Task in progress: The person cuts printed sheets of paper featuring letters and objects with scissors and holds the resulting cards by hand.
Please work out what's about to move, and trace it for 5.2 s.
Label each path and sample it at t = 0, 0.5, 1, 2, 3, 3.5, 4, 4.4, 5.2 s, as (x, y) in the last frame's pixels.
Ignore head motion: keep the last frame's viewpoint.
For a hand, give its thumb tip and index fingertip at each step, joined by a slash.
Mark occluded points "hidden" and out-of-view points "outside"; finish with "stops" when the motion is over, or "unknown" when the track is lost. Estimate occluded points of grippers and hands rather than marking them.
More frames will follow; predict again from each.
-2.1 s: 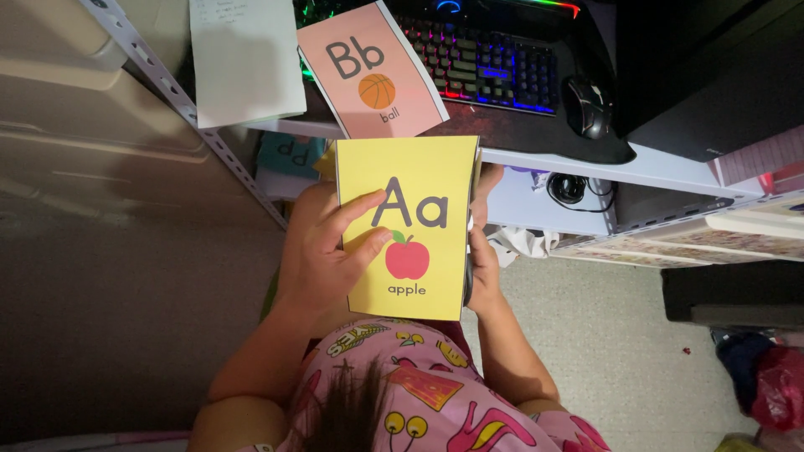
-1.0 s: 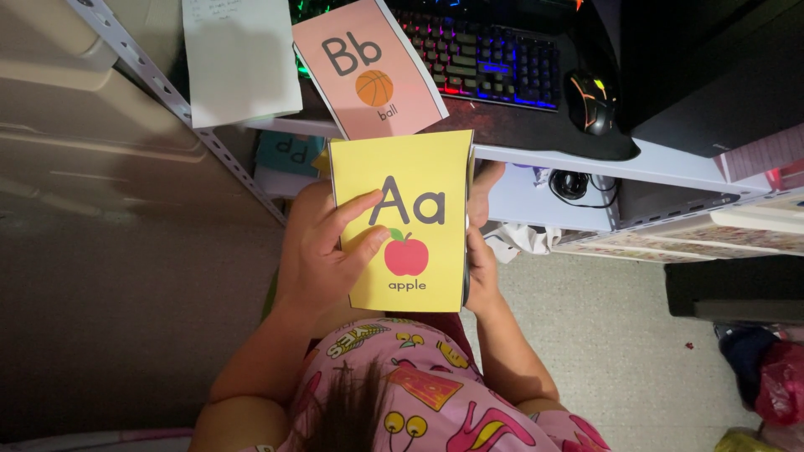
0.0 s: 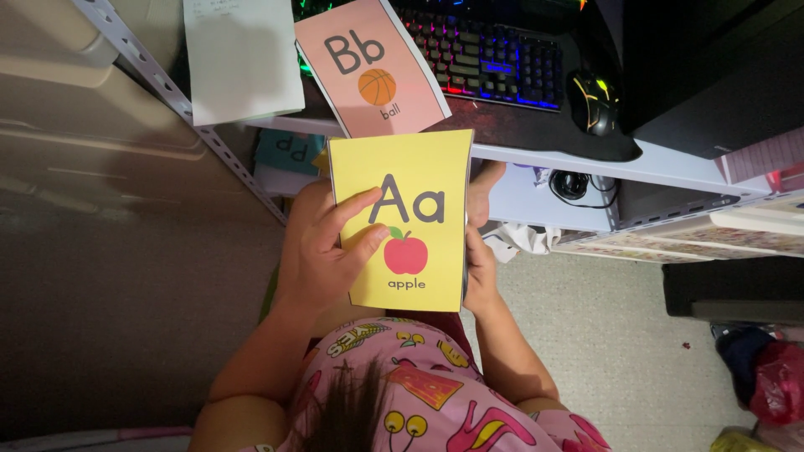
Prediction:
yellow Aa apple card: (402, 221) (406, 225) (408, 226) (408, 229) (410, 230) (410, 229) (408, 228) (407, 225) (390, 150)
black-handled scissors: (467, 226) (472, 222) (472, 221) (472, 219) (474, 220) (474, 219) (472, 218) (472, 212) (507, 201)
left hand: (386, 231)/(377, 191) (392, 234)/(383, 195) (392, 235)/(383, 196) (394, 239)/(386, 200) (395, 241)/(388, 202) (393, 239)/(386, 201) (394, 239)/(386, 200) (395, 237)/(386, 197) (389, 187)/(363, 134)
right hand: (445, 253)/(439, 223) (446, 250)/(444, 222) (448, 249)/(445, 228) (448, 249)/(446, 220) (449, 248)/(448, 218) (449, 247)/(447, 221) (449, 247)/(445, 220) (452, 245)/(450, 214) (459, 230)/(486, 194)

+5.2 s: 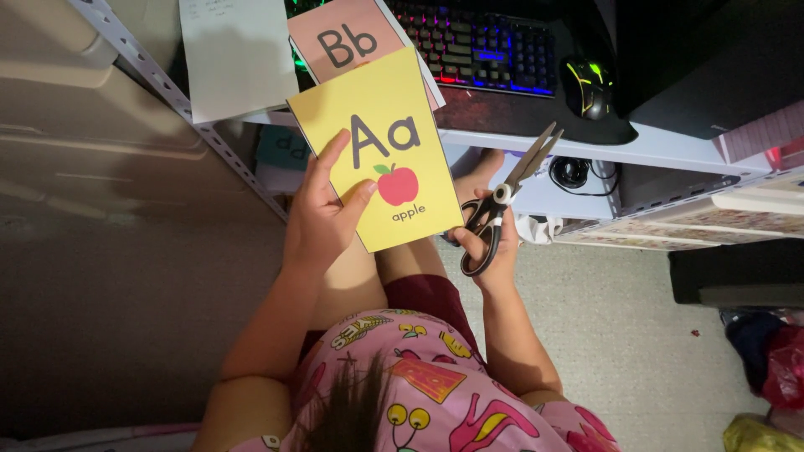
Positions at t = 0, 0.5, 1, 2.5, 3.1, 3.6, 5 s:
yellow Aa apple card: (378, 151) (219, 88) (250, 24) (404, 131) (363, 109) (405, 183) (409, 185)
pink Bb ball card: (357, 50) (357, 50) (384, 28) (425, 172) (414, 170) (450, 96) (417, 112)
black-handled scissors: (501, 197) (445, 170) (430, 132) (499, 161) (492, 154) (512, 152) (500, 181)
left hand: (379, 188)/(351, 136) (242, 140)/(192, 95) (256, 63)/(220, 18) (370, 168)/(356, 120) (349, 163)/(340, 145) (379, 183)/(349, 130) (383, 166)/(374, 173)
right hand: (453, 228)/(480, 191) (416, 171)/(443, 145) (405, 118)/(443, 109) (448, 170)/(490, 148) (446, 166)/(479, 149) (462, 159)/(494, 146) (445, 178)/(485, 162)

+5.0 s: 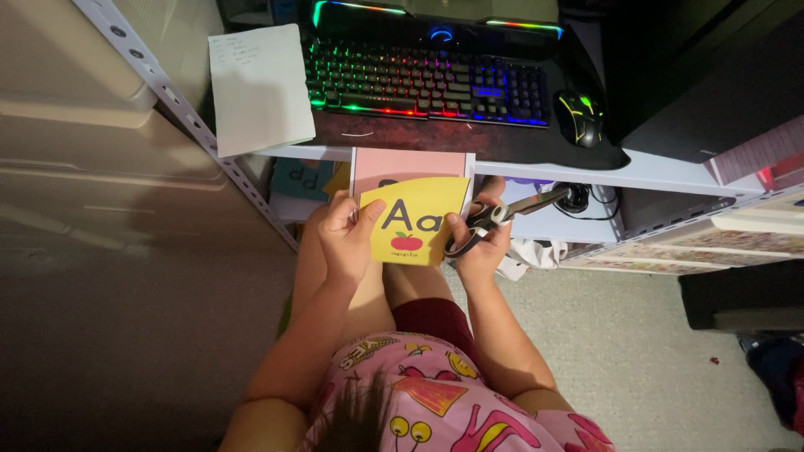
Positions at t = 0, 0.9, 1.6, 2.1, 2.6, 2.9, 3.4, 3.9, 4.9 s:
yellow Aa apple card: (412, 220) (410, 215) (413, 218) (395, 206) (394, 205) (394, 206) (395, 205) (392, 183) (390, 177)
pink Bb ball card: (412, 173) (413, 172) (420, 157) (398, 139) (397, 139) (398, 139) (399, 140) (391, 109) (390, 101)
black-handled scissors: (499, 215) (498, 206) (506, 196) (489, 195) (487, 197) (486, 197) (483, 196) (467, 190) (467, 179)
left hand: (387, 203)/(379, 210) (391, 206)/(361, 185) (391, 216)/(377, 202) (375, 207)/(365, 198) (371, 208)/(364, 199) (372, 208)/(364, 199) (374, 207)/(365, 197) (366, 172)/(355, 165) (366, 170)/(353, 161)
right hand: (446, 212)/(484, 197) (449, 207)/(483, 195) (458, 198)/(489, 185) (444, 209)/(475, 189) (443, 211)/(475, 189) (443, 211)/(474, 190) (441, 210)/(471, 190) (434, 205)/(458, 181) (431, 203)/(454, 178)

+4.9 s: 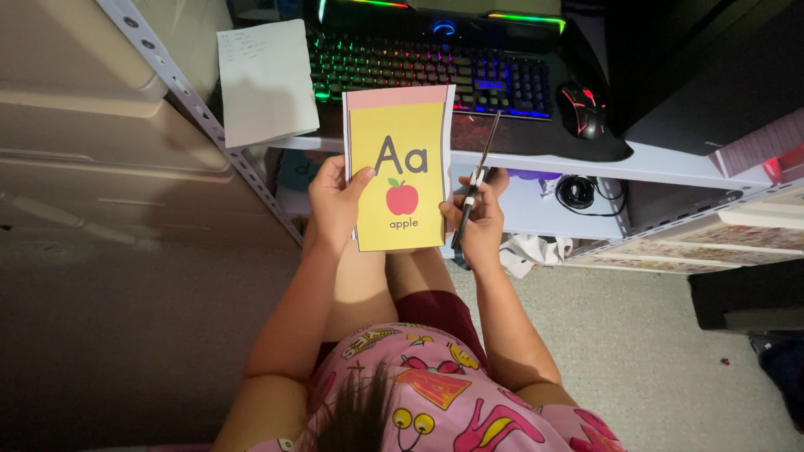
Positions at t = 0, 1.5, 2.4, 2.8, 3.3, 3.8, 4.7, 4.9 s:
yellow Aa apple card: (398, 177) (269, 60) (265, 76) stops
pink Bb ball card: (398, 102) (451, 172) (397, 138) (407, 141) (390, 101) (393, 102) (393, 109) (395, 109)
black-handled scissors: (475, 180) (525, 199) (525, 201) (475, 241) stops
left hand: (374, 170)/(361, 161) (229, 64)/(209, 29) (375, 165)/(360, 143) (369, 168)/(355, 147) (364, 176)/(346, 127) (368, 180)/(354, 132) (368, 186)/(354, 141) (369, 186)/(355, 141)
right hand: (439, 203)/(462, 178) (489, 205)/(515, 191) (487, 212)/(512, 185) (454, 286)/(451, 223) (461, 292)/(447, 242) stops

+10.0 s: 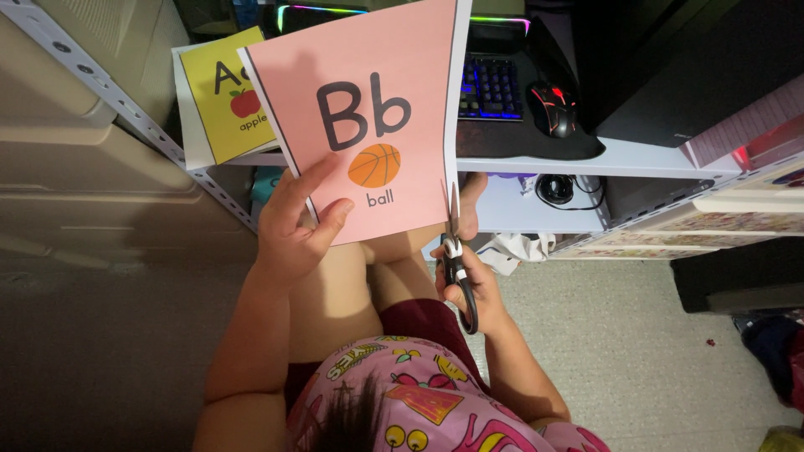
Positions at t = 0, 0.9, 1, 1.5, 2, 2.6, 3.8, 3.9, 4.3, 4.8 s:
pink Bb ball card: (364, 124) (361, 121) (361, 121) (361, 121) (361, 123) (379, 141) (392, 153) (388, 154) (388, 175) (386, 172)
left hand: (352, 201)/(332, 161) (350, 202)/(327, 161) (349, 202)/(327, 161) (348, 202)/(326, 161) (348, 204)/(326, 163) (355, 216)/(337, 175) (363, 224)/(349, 180) (365, 227)/(349, 179) (374, 230)/(367, 190) (372, 232)/(365, 188)
right hand: (444, 295)/(433, 256) (442, 291)/(433, 255) (442, 290)/(434, 254) (439, 289)/(433, 255) (437, 289)/(433, 257) (441, 288)/(434, 255) (442, 283)/(438, 254) (440, 284)/(437, 254) (436, 279)/(436, 254) (434, 277)/(435, 256)

